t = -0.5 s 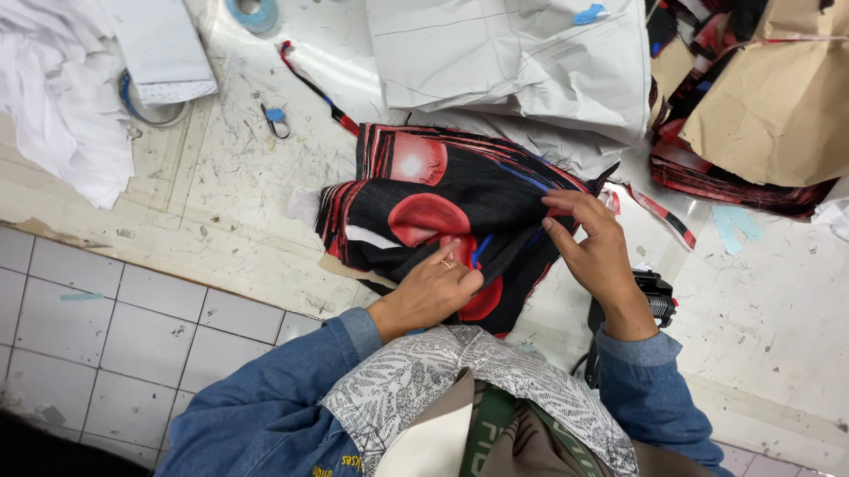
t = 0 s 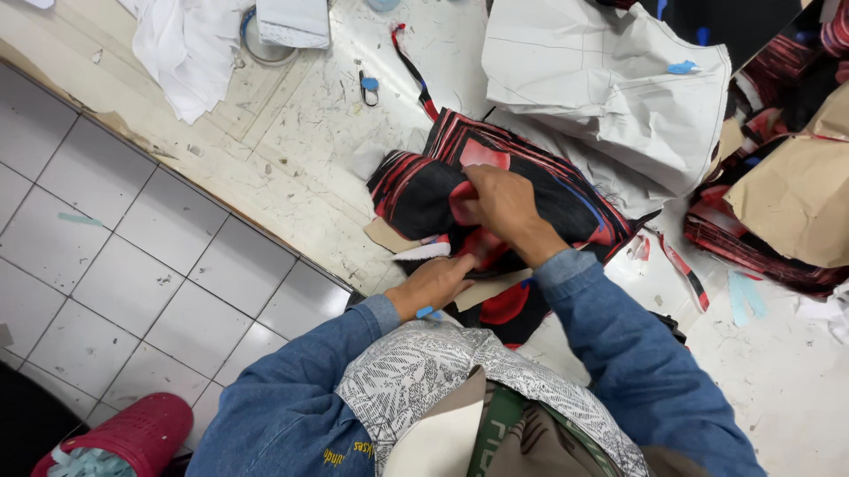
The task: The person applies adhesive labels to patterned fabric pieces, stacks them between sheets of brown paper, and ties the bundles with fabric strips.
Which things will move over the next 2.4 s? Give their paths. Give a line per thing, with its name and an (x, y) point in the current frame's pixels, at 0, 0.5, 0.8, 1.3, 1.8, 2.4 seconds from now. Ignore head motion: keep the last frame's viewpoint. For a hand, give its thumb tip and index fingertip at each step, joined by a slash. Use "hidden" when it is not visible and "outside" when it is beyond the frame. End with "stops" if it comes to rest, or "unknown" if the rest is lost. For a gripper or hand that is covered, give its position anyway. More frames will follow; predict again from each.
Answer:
stack of black and red patterned fabric: (511, 199) (514, 223) (512, 233) (497, 228) (498, 239) (499, 250)
black label gun: (667, 327) (667, 327) (667, 327) (667, 327) (667, 327) (637, 361)
left hand: (472, 284)/(471, 269) (386, 86)/(387, 34) (468, 259)/(472, 204) (431, 250)/(470, 237) (454, 235)/(453, 193) (473, 269)/(491, 244)
right hand: (470, 207)/(469, 177) (499, 264)/(484, 242) (500, 277)/(487, 246) (583, 251)/(574, 220) (667, 350)/(685, 327) (582, 390)/(596, 391)

